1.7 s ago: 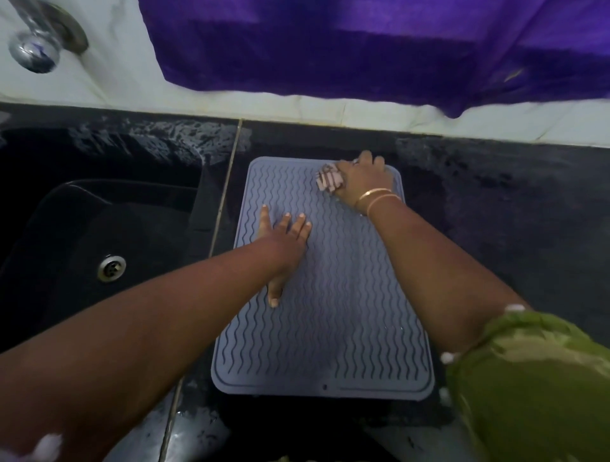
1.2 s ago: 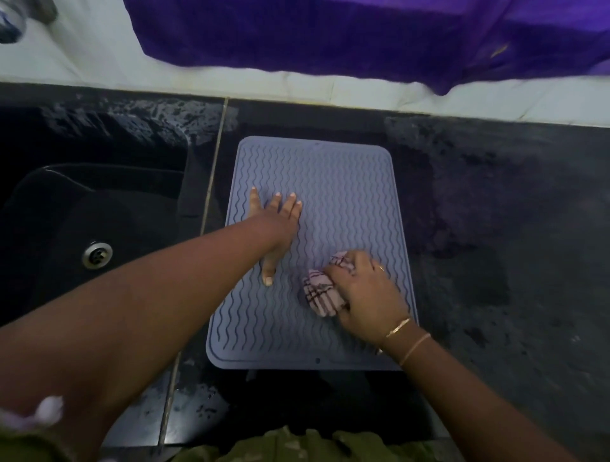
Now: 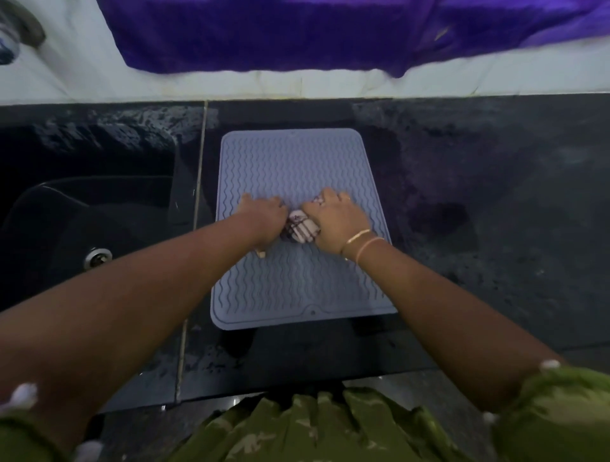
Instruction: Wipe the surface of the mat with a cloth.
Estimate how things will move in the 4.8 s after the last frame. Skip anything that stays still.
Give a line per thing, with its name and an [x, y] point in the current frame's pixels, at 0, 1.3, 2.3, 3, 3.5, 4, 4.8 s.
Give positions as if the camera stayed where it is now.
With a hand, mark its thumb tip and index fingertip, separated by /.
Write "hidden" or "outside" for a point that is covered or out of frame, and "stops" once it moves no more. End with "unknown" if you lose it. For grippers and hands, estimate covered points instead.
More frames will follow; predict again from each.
beige checkered cloth: [306, 224] [310, 287] [346, 191] [326, 135] [313, 142] [311, 143] [319, 193]
left hand: [260, 249]/[280, 207] [266, 283]/[281, 203] [285, 262]/[282, 217] [289, 231]/[297, 169] stops
right hand: [312, 234]/[305, 210] [316, 296]/[316, 270] [334, 206]/[345, 189] [344, 116]/[375, 100] [311, 151]/[316, 135] [317, 150]/[311, 136] [327, 206]/[316, 194]

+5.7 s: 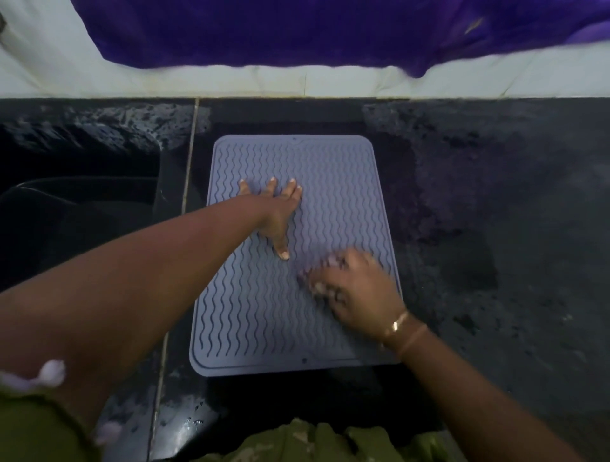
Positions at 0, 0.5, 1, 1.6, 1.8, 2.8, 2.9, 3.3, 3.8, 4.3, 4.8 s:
beige checkered cloth: [326, 279] [321, 286] [323, 238] [325, 338] [327, 264] [387, 265] [384, 244] [364, 142] [330, 166] [339, 273] [346, 302]
left hand: [285, 259]/[296, 184] [287, 257]/[296, 184] [286, 260]/[286, 199] [287, 261]/[275, 210] [289, 259]/[276, 211] [303, 240]/[297, 220] [311, 257]/[303, 209] [308, 266]/[315, 196] stops
right hand: [325, 294]/[315, 280] [328, 309]/[313, 285] [327, 246]/[317, 222] [329, 356]/[317, 329] [329, 268]/[315, 251] [378, 258]/[381, 245] [376, 240]/[378, 225] [356, 127]/[360, 115] [327, 159]/[338, 144] [338, 269]/[348, 244] [341, 295]/[337, 265]

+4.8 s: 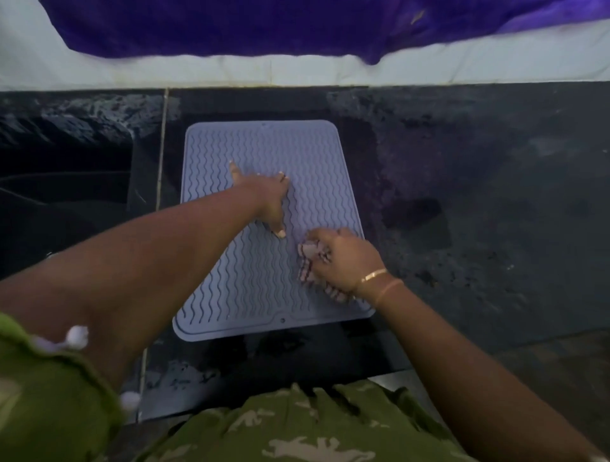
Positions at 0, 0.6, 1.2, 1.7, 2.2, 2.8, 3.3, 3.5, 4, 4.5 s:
beige checkered cloth: [317, 266] [310, 225] [312, 244] [320, 296] [330, 158] [307, 143] [313, 178] [307, 137] [316, 220] [321, 235]
left hand: [285, 237]/[284, 175] [284, 235]/[281, 198] [284, 237]/[280, 206] [284, 239]/[278, 206] [308, 234]/[294, 174] stops
right hand: [312, 259]/[308, 234] [309, 218]/[311, 198] [313, 236]/[315, 214] [319, 293]/[319, 268] [329, 143]/[329, 135] [301, 142]/[311, 129] [309, 164]/[317, 151] [300, 134]/[309, 115] [314, 205]/[322, 191] [317, 230]/[323, 207]

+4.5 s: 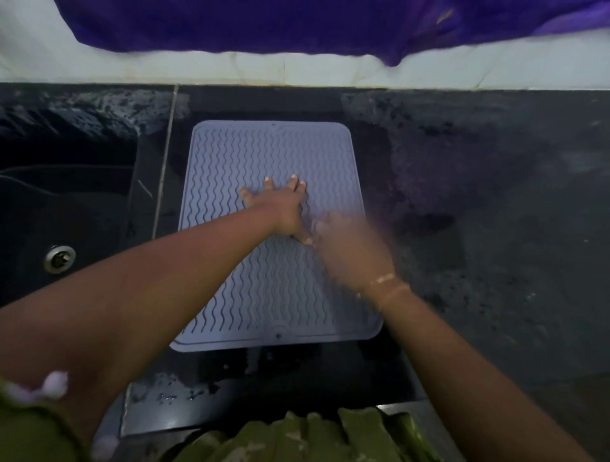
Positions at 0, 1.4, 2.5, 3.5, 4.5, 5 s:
beige checkered cloth: [326, 248] [365, 230] [324, 124] [339, 180] [348, 305] [340, 212]
left hand: [313, 243]/[301, 178] [312, 245]/[315, 183] stops
right hand: [322, 243]/[329, 218] [360, 216]/[384, 206] [327, 129]/[332, 107] [341, 187]/[343, 160] [353, 319]/[350, 281] [343, 224]/[343, 190]

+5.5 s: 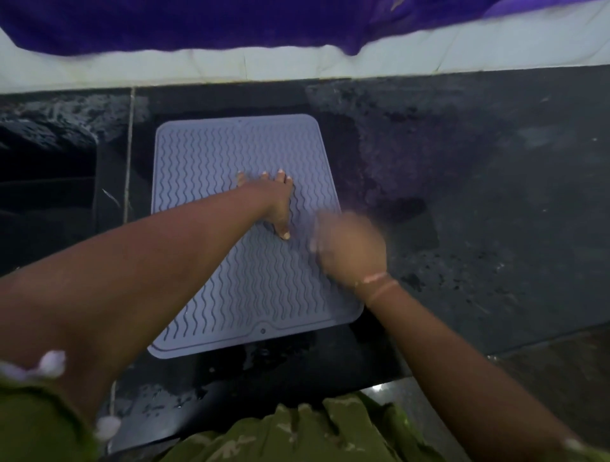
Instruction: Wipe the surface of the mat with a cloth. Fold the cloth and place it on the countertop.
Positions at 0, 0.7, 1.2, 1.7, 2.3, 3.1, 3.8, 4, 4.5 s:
beige checkered cloth: [321, 245] [333, 295] [369, 256] [344, 255] [349, 247] [373, 228] [375, 223] [388, 217] [399, 213]
left hand: [287, 239]/[287, 173] [290, 237]/[287, 175] [324, 233]/[318, 236] [339, 229]/[358, 244] [314, 245]/[325, 231] [372, 222]/[366, 221] [376, 206]/[372, 207] [396, 225]/[395, 215] [329, 214]/[319, 191]
right hand: [326, 252]/[323, 217] [333, 307]/[329, 271] [372, 236]/[362, 232] [387, 201]/[339, 215] [413, 172]/[385, 200] [386, 165]/[336, 199] [393, 208]/[378, 222] [407, 206]/[408, 195] [414, 211]/[404, 195]

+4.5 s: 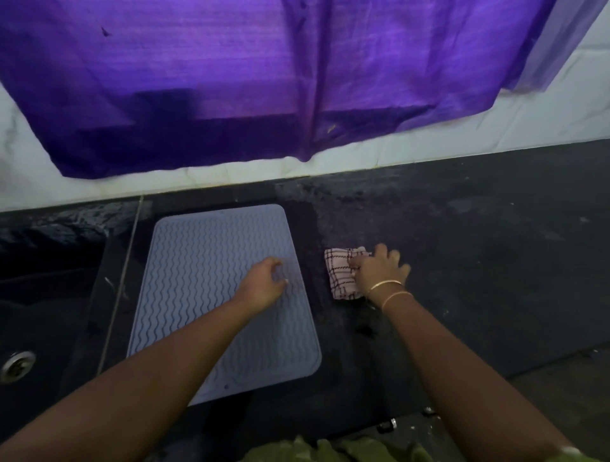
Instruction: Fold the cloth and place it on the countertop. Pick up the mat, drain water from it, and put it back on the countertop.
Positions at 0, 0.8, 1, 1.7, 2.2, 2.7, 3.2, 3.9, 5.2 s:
grey silicone drying mat: [224, 291] [224, 291] [224, 291] [220, 283] [222, 254] [203, 144] [202, 129] [204, 140] [189, 133]
left hand: [286, 276]/[279, 259] [212, 390]/[213, 363] [209, 397]/[214, 364] [210, 355]/[210, 342] [181, 265]/[183, 240] [75, 45]/[87, 42] outside [49, 18]/[66, 19] outside
right hand: [359, 268]/[352, 257] [222, 388]/[222, 359] [221, 393]/[223, 361] [232, 371]/[231, 359] [260, 233]/[256, 234] [250, 33]/[239, 33] outside [235, 16]/[221, 10] [222, 4]/outside

